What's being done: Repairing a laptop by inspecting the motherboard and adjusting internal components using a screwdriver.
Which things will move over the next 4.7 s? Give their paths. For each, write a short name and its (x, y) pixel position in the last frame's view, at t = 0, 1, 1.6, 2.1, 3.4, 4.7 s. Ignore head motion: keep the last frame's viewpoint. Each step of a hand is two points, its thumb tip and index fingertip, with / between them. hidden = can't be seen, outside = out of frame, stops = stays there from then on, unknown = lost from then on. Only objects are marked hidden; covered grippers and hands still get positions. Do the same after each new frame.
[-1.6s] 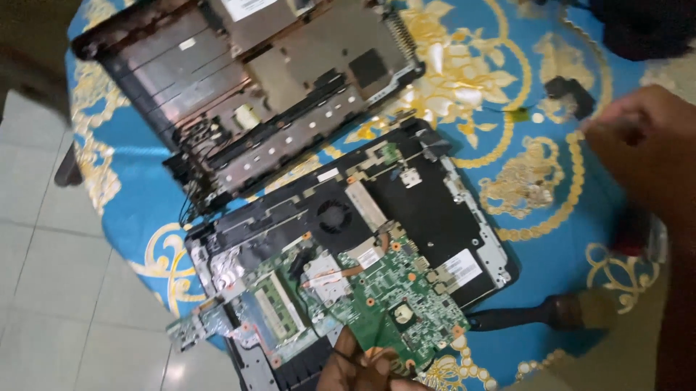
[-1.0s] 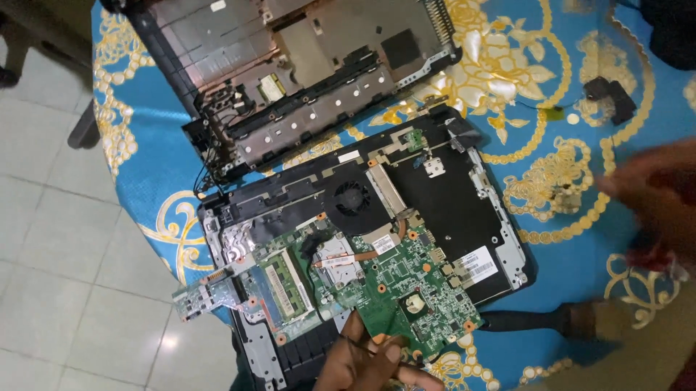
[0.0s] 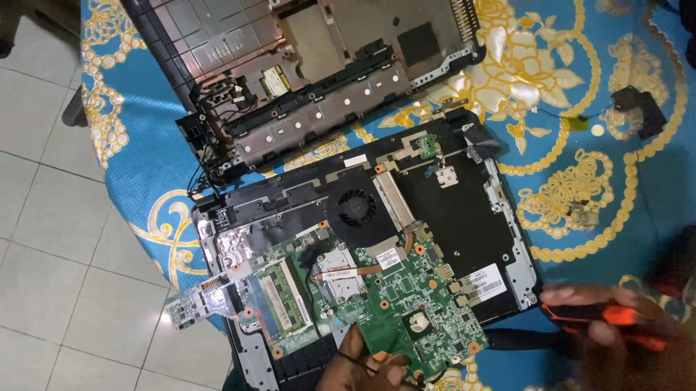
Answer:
orange and black utility knife: (609, 317) (488, 371) (460, 374) (454, 377) (451, 367) (457, 361)
left hand: (366, 348)/(363, 329) (388, 352)/(386, 332) (394, 365)/(365, 311) (392, 368)/(356, 320) (393, 353)/(378, 316) (391, 360)/(363, 318)
right hand: (585, 283)/(574, 260) (462, 378)/(445, 316) outside/(437, 328) outside/(431, 333) outside/(423, 316) (447, 388)/(426, 309)

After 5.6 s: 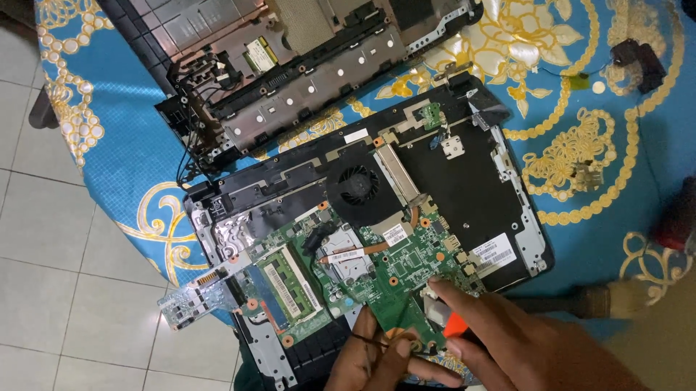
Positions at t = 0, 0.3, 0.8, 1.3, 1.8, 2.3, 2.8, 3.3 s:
orange and black utility knife: (468, 333) (462, 329) (474, 325) (470, 329) (472, 323) (482, 336) (480, 336) (478, 331)
left hand: (402, 335)/(387, 304) (402, 335)/(356, 305) stops
right hand: (454, 354)/(430, 281) (450, 353)/(428, 281) (458, 335)/(433, 278) (453, 346)/(428, 274) (457, 333)/(429, 279) (464, 349)/(437, 279) (460, 346)/(435, 280) (461, 339)/(435, 280)

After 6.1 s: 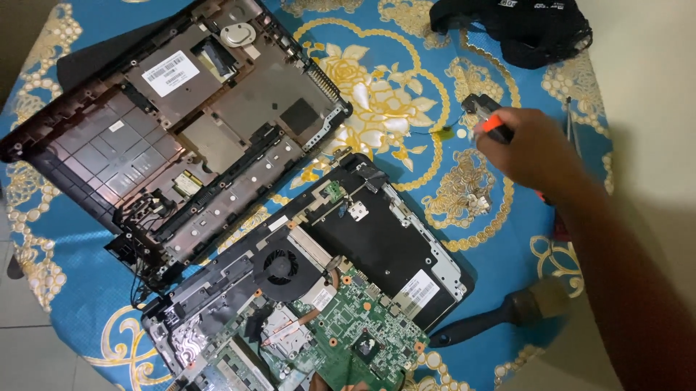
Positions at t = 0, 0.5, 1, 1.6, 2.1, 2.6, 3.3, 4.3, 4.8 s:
orange and black utility knife: (495, 127) (496, 129) (452, 323) (413, 339) (480, 272) (448, 301) (432, 343) (481, 300) (469, 302)
right hand: (479, 143)/(494, 149) (469, 142)/(481, 143) (434, 340)/(412, 305) (411, 337)/(389, 316) (389, 322)/(376, 309) (384, 325)/(366, 312) (403, 339)/(390, 318) (387, 330)/(381, 321) (383, 332)/(378, 327)

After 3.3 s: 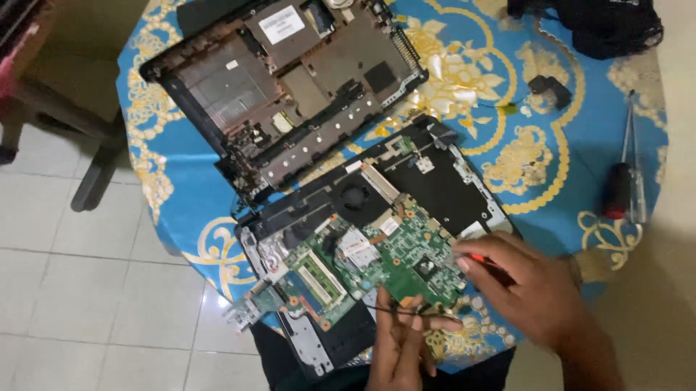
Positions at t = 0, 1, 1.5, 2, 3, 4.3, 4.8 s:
green laptop motherboard: (373, 264) (371, 258) (370, 259) (372, 259) (357, 262) (363, 256) (366, 258)
orange and black utility knife: (495, 268) (542, 240) (532, 239) (519, 246) (600, 154) (605, 161) (607, 157)
left hand: (414, 315)/(378, 281) (409, 318)/(368, 282) (410, 319)/(369, 284) (412, 317)/(370, 284) (369, 314)/(385, 287) (384, 306)/(404, 286) (406, 317)/(381, 279)
right hand: (469, 263)/(456, 248) (453, 256)/(445, 252) (450, 258)/(443, 255) (450, 260)/(442, 259) (561, 107)/(556, 123) (571, 114)/(559, 108) (557, 109)/(573, 114)

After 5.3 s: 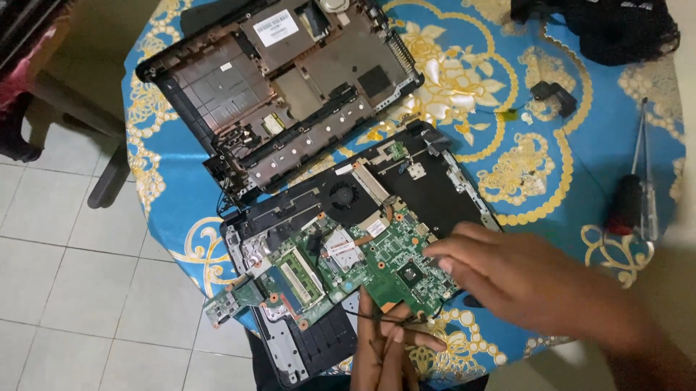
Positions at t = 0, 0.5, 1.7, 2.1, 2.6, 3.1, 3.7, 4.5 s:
orange and black utility knife: (570, 212) (532, 261) (491, 266) (491, 266) (489, 268) (488, 269) (487, 269) (482, 265)
left hand: (398, 328)/(358, 290) (399, 332)/(357, 293) (395, 342)/(384, 296) stops
right hand: (451, 267)/(431, 254) (448, 277)/(433, 270) (429, 269)/(424, 263) (429, 270)/(423, 264) (430, 271)/(424, 267) (429, 270)/(428, 266) (428, 271)/(426, 266) (424, 264)/(422, 261)

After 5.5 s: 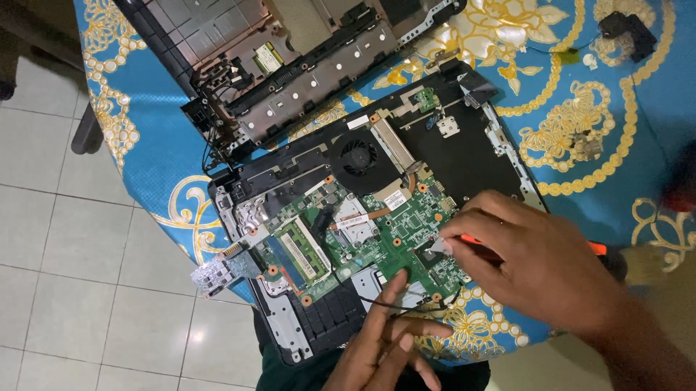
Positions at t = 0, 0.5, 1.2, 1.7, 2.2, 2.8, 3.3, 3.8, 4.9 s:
orange and black utility knife: (522, 249) (521, 248) (521, 251) (522, 241) (512, 216) (510, 210) (509, 208) (508, 203) (507, 199)
right hand: (452, 247)/(446, 241) (453, 247)/(443, 239) (451, 250)/(446, 243) (453, 239)/(445, 232) (449, 241)/(430, 221) (447, 241)/(433, 228) (443, 240)/(432, 230) (445, 239)/(431, 230) (439, 236)/(431, 232)

